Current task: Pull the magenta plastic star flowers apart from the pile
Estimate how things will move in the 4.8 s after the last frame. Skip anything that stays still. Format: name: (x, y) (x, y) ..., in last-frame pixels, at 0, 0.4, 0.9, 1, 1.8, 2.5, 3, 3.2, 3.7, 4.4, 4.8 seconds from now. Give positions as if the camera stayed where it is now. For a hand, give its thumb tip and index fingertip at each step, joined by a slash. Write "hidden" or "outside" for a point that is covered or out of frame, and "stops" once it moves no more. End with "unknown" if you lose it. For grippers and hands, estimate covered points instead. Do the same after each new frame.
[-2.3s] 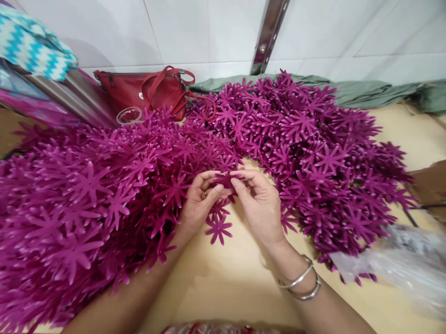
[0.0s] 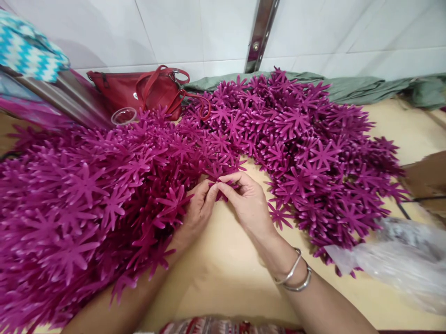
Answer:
small clear plastic cup: (124, 117) (124, 117) (124, 117) (124, 117) (120, 114) (116, 111) (226, 100) (268, 190) (268, 194) stops
stack of magenta star flowers: (215, 180) (216, 182) (218, 181) (224, 178) (241, 176) (239, 174) (330, 157) (362, 157) (316, 166) (299, 158) (280, 160)
left hand: (217, 187)/(219, 194) (212, 182)/(215, 185) (213, 180)/(214, 182) (216, 182)/(215, 177) (146, 104)/(129, 78) (134, 119)/(107, 106) (242, 131)/(201, 93) (278, 199)/(254, 173) (213, 169)/(213, 145) (167, 144)/(167, 141) (203, 153)/(191, 138)
right hand: (218, 183)/(219, 181) (222, 182)/(217, 177) (221, 180)/(222, 177) (227, 176)/(228, 175) (239, 171)/(239, 168) (234, 172)/(233, 170) (341, 152)/(336, 150) (378, 156)/(371, 155) (325, 166)/(321, 161) (299, 159)/(300, 154) (277, 161)/(277, 158)

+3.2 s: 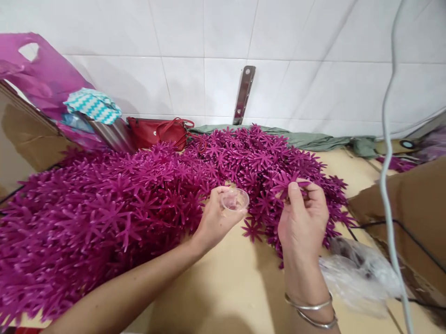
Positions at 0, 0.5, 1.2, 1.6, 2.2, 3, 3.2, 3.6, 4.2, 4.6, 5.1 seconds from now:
small clear plastic cup: (234, 200) (233, 202) (233, 202) (233, 202) (233, 202) (231, 195) (229, 187) (224, 179) (227, 183) stops
stack of magenta star flowers: (288, 184) (266, 188) (256, 183) (245, 183) (229, 190) (212, 185) (206, 183) (212, 189) (209, 197) (213, 199) (217, 206)
magenta star flower: hidden hidden hidden hidden (194, 230) (184, 219) (182, 221) (185, 229) (181, 235) stops
left hand: (245, 211)/(231, 192) (202, 186)/(205, 171) (173, 168)/(173, 166) (198, 177)/(191, 165) (226, 192)/(225, 186) (211, 184)/(208, 186) (204, 183)/(202, 185) (211, 190)/(207, 191) (211, 204)/(214, 203) (210, 201)/(214, 200) (213, 204)/(216, 198)
right hand: (291, 182)/(294, 183) (269, 187)/(270, 186) (256, 183)/(258, 180) (242, 183)/(244, 182) (234, 187)/(232, 184) (221, 206)/(222, 206) (222, 198)/(220, 198) (219, 187)/(216, 181) (222, 217)/(207, 201) (230, 209)/(223, 197) (226, 210)/(218, 206)

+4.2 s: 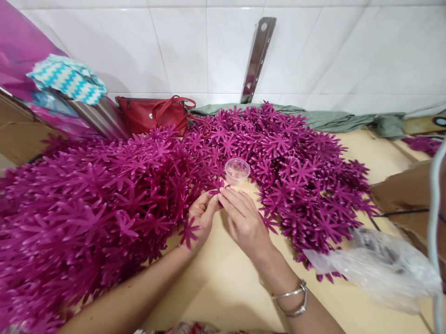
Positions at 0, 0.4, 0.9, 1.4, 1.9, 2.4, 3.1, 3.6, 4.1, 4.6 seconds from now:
stack of magenta star flowers: (218, 188) (223, 190) (227, 198) (230, 200) (229, 202) (232, 204) (230, 201) (229, 200) (229, 201) (228, 203)
left hand: (221, 196)/(224, 195) (220, 193)/(223, 191) (224, 196)/(225, 189) (228, 200)/(226, 191) (229, 202)/(223, 192) (235, 206)/(232, 200) (229, 200)/(227, 199) stops
right hand: (234, 211)/(217, 194) (243, 202)/(236, 188) (238, 202)/(229, 198) (240, 197)/(238, 193) (235, 199)/(233, 198) (234, 202)/(230, 200) stops

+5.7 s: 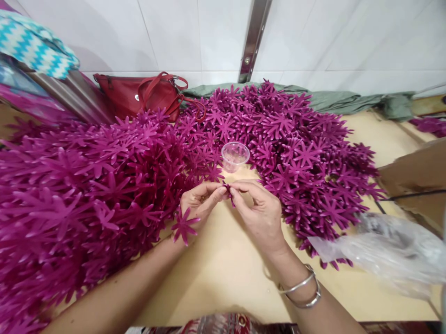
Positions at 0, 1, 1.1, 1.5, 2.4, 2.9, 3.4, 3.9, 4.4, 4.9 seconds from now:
stack of magenta star flowers: (228, 190) (226, 193) (226, 194) (227, 194) (225, 195) (225, 192) (228, 191) (217, 181) (211, 178) (218, 180)
magenta star flower: hidden hidden hidden hidden hidden hidden hidden (244, 182) (237, 193) (224, 213)
left hand: (227, 188)/(226, 189) (225, 189)/(226, 191) (226, 188)/(224, 193) (229, 188)/(224, 193) (225, 191)/(221, 195) (224, 184)/(220, 188) (234, 197)/(228, 189) (216, 179)/(209, 178) (211, 176)/(202, 177) (219, 181)/(211, 179)
right hand: (231, 190)/(227, 188) (232, 191)/(226, 190) (231, 192)/(225, 191) (231, 191)/(225, 190) (226, 191)/(222, 192) (229, 189)/(230, 190) (230, 187)/(236, 193) (252, 175)/(255, 179) (237, 183)/(243, 178) (227, 190)/(231, 184)

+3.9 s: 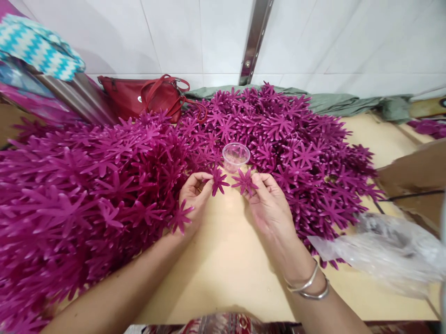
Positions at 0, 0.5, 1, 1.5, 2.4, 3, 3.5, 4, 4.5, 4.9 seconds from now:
stack of magenta star flowers: (218, 181) (213, 178) (219, 180) (230, 186) (212, 176) (211, 176) (209, 174) (209, 174) (209, 175) (215, 179)
magenta star flower: (245, 182) (237, 192) (225, 212) (225, 212) (225, 212) (225, 212) (222, 213) (229, 197) (228, 209) (217, 220)
magenta star flower: hidden hidden hidden hidden (235, 186) (227, 192) (220, 192) stops
magenta star flower: (180, 217) (180, 219) (184, 220) (190, 225) (181, 216) (180, 216) (179, 217) (179, 217) (179, 218) (183, 228)
left hand: (217, 179)/(210, 178) (212, 176)/(203, 177) (220, 181)/(212, 179) (228, 189)/(223, 185) (211, 176)/(202, 178) (210, 176)/(201, 178) (207, 175)/(199, 177) (207, 175)/(199, 177) (208, 175)/(199, 177) (212, 180)/(204, 178)
right hand: (253, 175)/(255, 179) (238, 182)/(244, 178) (228, 189)/(232, 184) (232, 187)/(233, 197) (234, 184)/(240, 179) (229, 185)/(229, 191) (222, 209)/(223, 204) (227, 194)/(234, 190) (225, 191)/(234, 210) (234, 186)/(233, 194)

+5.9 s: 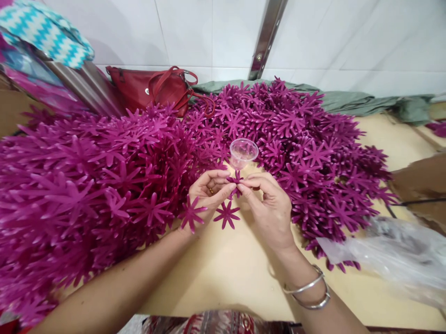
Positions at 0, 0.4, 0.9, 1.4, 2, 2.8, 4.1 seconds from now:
stack of magenta star flowers: (236, 182) (227, 181) (227, 180) (219, 175) (219, 174) (219, 174) (226, 179)
magenta star flower: hidden (245, 178) (242, 193) (239, 208) (239, 197) (238, 197) (241, 193)
magenta star flower: (192, 213) (187, 210) (189, 210) (185, 210) (186, 209) (185, 209) (187, 235)
left hand: (238, 185)/(229, 176) (226, 175)/(221, 175) (228, 175)/(221, 174) (213, 169)/(211, 169) (214, 169)/(211, 169) (212, 169)/(210, 169) (216, 185)/(219, 179)
right hand: (242, 184)/(240, 187) (246, 179)/(247, 182) (246, 178)/(245, 172) (241, 189)/(239, 183) (239, 190)/(241, 194) (236, 187)/(241, 197) (236, 186)/(240, 190)

